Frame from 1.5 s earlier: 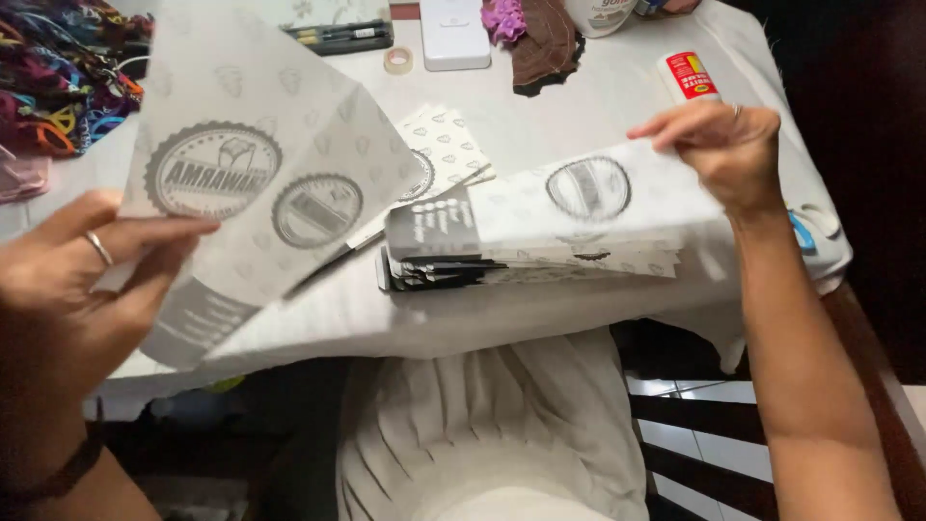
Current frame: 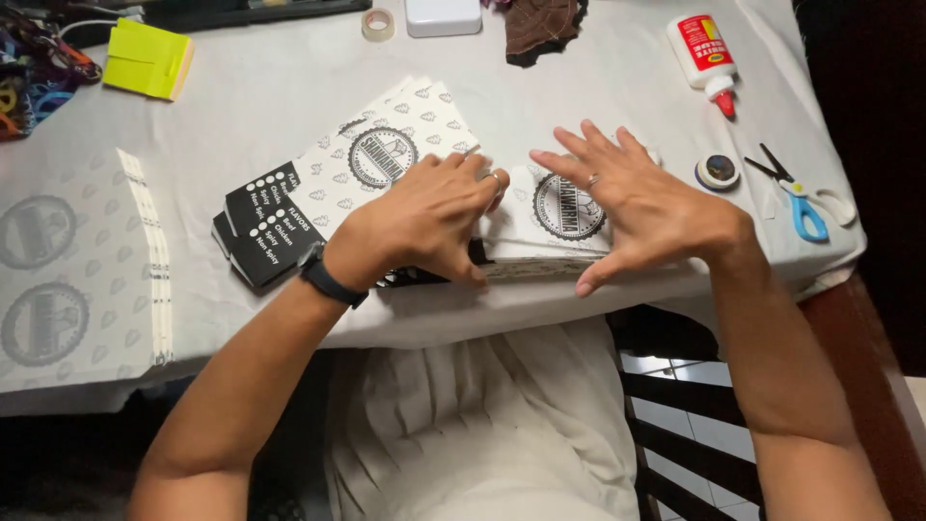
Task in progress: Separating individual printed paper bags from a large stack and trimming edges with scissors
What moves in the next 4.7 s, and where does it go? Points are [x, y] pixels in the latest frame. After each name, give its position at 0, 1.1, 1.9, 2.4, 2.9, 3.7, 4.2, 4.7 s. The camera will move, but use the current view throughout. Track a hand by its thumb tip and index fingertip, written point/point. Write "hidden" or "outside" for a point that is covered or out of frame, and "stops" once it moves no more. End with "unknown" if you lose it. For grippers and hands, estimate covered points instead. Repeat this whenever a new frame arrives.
bundle of folded printed paper bags: [354, 171] [354, 171] [299, 158] [520, 257] [605, 462] [565, 314] [548, 317] [569, 473]
printed paper bag: [532, 210] [524, 226] [524, 226] hidden hidden hidden hidden hidden
printed paper bag: hidden hidden hidden hidden [548, 181] [522, 198] [522, 198] hidden
left hand: [484, 287]/[492, 190] [445, 275]/[427, 210] [301, 124]/[283, 119] [526, 201]/[502, 187] [521, 109]/[503, 109] [540, 297]/[543, 305] [551, 318]/[535, 305] [522, 117]/[503, 112]
right hand: [578, 295]/[534, 155] [586, 227]/[594, 162] [682, 174]/[664, 114] [545, 200]/[562, 149] [643, 469]/[689, 510] [583, 293]/[588, 286] [572, 300]/[583, 284] [625, 500]/[639, 500]

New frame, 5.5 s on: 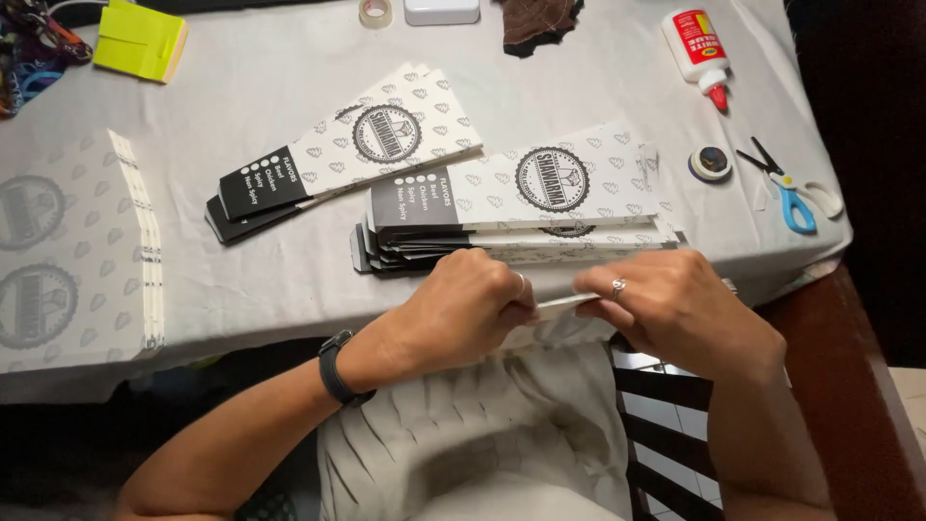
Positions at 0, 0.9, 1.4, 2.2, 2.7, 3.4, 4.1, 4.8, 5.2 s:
bundle of folded printed paper bags: [557, 318] [558, 428] [558, 350] [554, 331] [560, 457] [558, 328] [561, 332] [571, 423] [563, 411]
printed paper bag: hidden [546, 167] [521, 185] [521, 185] hidden hidden hidden hidden hidden
printed paper bag: hidden hidden hidden hidden [538, 163] [521, 176] [521, 176] hidden hidden
left hand: [534, 312]/[523, 315] [524, 108]/[502, 108] [567, 289]/[517, 270] [551, 311]/[536, 308] [512, 136]/[501, 131] [539, 310]/[531, 310] [553, 335]/[536, 324] unknown
right hand: [581, 307]/[592, 296] [636, 495]/[625, 478] [618, 332]/[612, 346] [576, 333]/[597, 316] [620, 458]/[609, 455] [574, 312]/[582, 300] [579, 327]/[590, 305] [652, 480]/[661, 479] [652, 414]/[620, 401]

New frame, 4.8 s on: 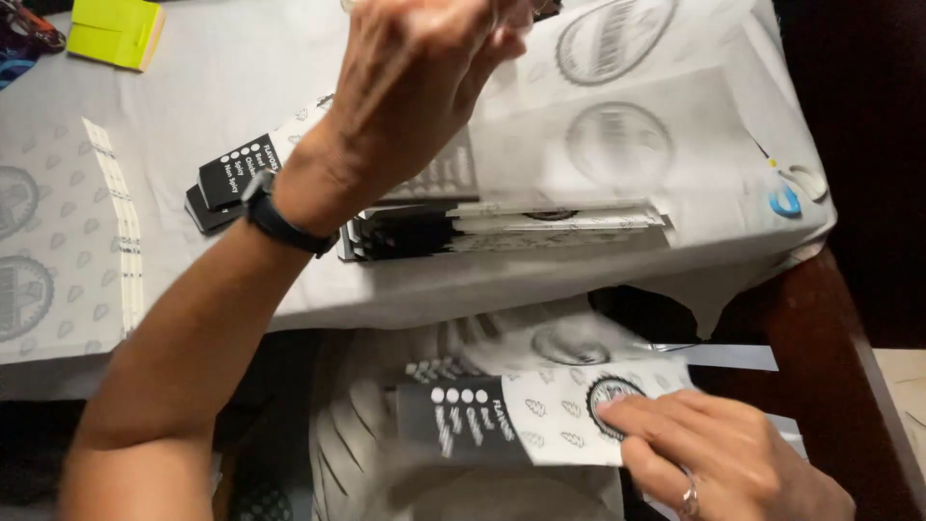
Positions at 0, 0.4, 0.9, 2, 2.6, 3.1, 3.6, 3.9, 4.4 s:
bundle of folded printed paper bags: [557, 405] [550, 395] [542, 353] [578, 349] [617, 343] [562, 321] [551, 321] [559, 404] [544, 365]
printed paper bag: hidden hidden hidden hidden hidden hidden hidden [552, 146] [514, 176]
right hand: [637, 458]/[647, 458] [638, 395]/[606, 383] [594, 329]/[586, 319] [609, 338]/[604, 237] [647, 334]/[635, 232] [584, 316]/[571, 267] [576, 325]/[595, 301] [638, 491]/[626, 457] [612, 361]/[601, 364]

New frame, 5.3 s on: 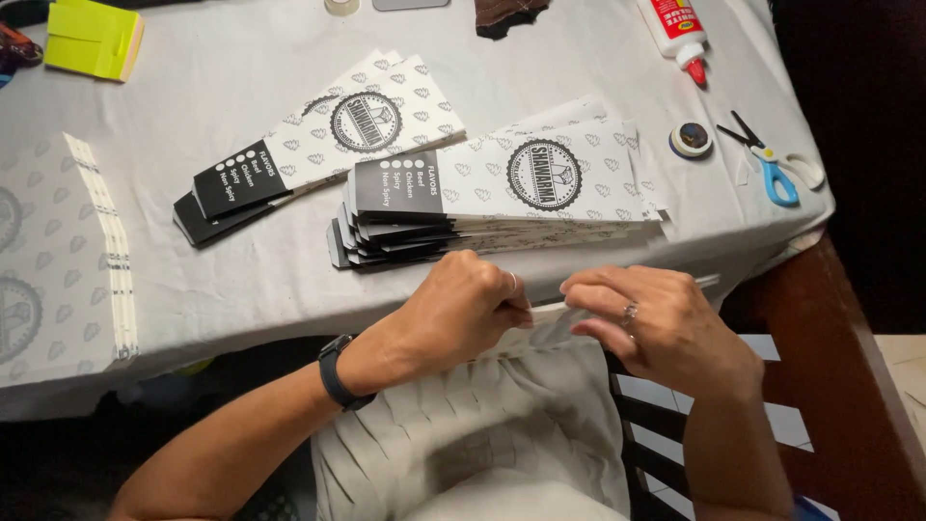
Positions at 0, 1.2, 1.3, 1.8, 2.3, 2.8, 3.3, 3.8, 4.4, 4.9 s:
bundle of folded printed paper bags: [553, 324] [560, 423] [559, 401] [553, 316] [551, 313] [539, 406] [534, 368] [548, 323] [547, 319] [542, 325]
left hand: [525, 318]/[515, 317] [488, 136]/[464, 147] [496, 174]/[464, 177] [529, 316]/[508, 318] [534, 320]/[522, 310] [504, 94]/[475, 104] [516, 214]/[461, 209] [529, 310]/[519, 308] [535, 327]/[524, 314] [533, 332]/[519, 317]
right hand: [575, 316]/[554, 295] [638, 395]/[613, 407] [633, 379]/[604, 389] [582, 299]/[586, 316] [567, 308]/[563, 300] [624, 469]/[617, 455] [607, 330]/[600, 353] [569, 306]/[561, 289] [557, 313]/[560, 293] [561, 315]/[555, 302]

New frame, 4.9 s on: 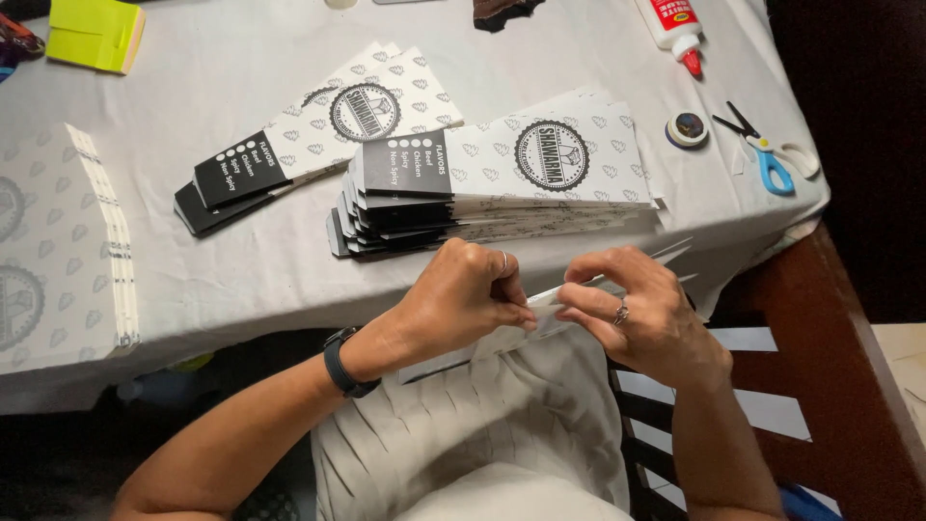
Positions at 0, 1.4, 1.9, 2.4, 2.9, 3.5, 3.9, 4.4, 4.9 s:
bundle of folded printed paper bags: [543, 316] [455, 338] [466, 386] [469, 326] [486, 387] [505, 306] [482, 182] [501, 145] [490, 146]
printed paper bag: hidden [488, 167] [483, 206] [483, 206] [483, 206] hidden hidden hidden hidden
printed paper bag: hidden hidden hidden [599, 370] [535, 127] [483, 178] hidden hidden hidden
left hand: [534, 323]/[520, 308] [426, 341]/[411, 347] [459, 367]/[448, 363] [445, 329]/[435, 321] [428, 339]/[423, 353] [467, 222]/[454, 236] [436, 96]/[453, 119] [491, 220]/[438, 180] [462, 190]/[456, 156]
right hand: [562, 305]/[555, 292] [522, 170]/[512, 162] [485, 365]/[482, 355] [670, 339]/[656, 332] [620, 53]/[609, 63] [679, 348]/[584, 223] [659, 107]/[659, 79] [582, 138]/[625, 152] [533, 162]/[531, 150]

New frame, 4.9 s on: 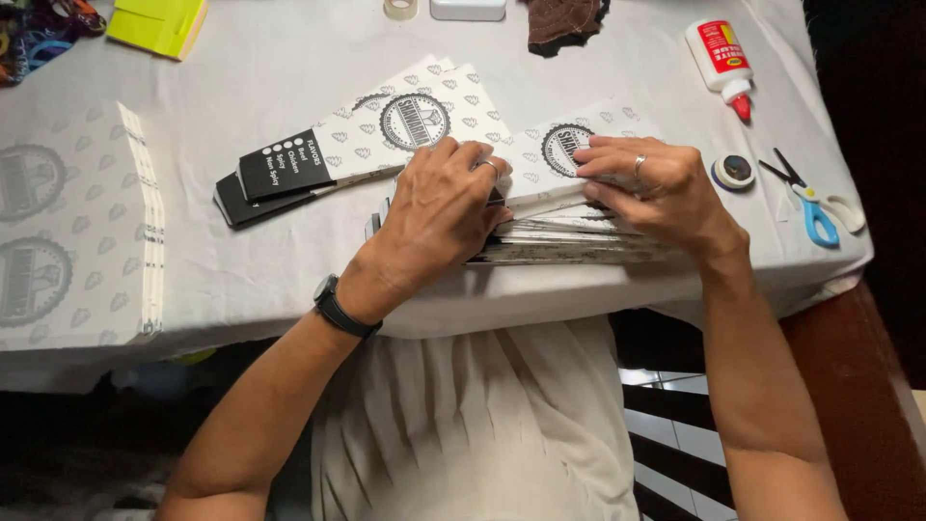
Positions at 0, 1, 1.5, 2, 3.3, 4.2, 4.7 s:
bundle of folded printed paper bags: [538, 166] [555, 177] [562, 185] [546, 193] [546, 193] hidden hidden
bundle of folded printed paper bags: [376, 133] [376, 133] [376, 133] [376, 133] [443, 85] [576, 411] [581, 459]
left hand: [501, 209]/[499, 174] [511, 248]/[511, 147] [499, 248]/[514, 150] [511, 221]/[503, 169] [445, 31]/[432, 20] [535, 82]/[535, 91] [543, 170]/[526, 176]
right hand: [579, 188]/[579, 175] [582, 248]/[542, 120] [612, 254]/[569, 136] [568, 217]/[561, 166] [759, 237]/[771, 154] [640, 457]/[635, 456] [658, 417]/[653, 446]

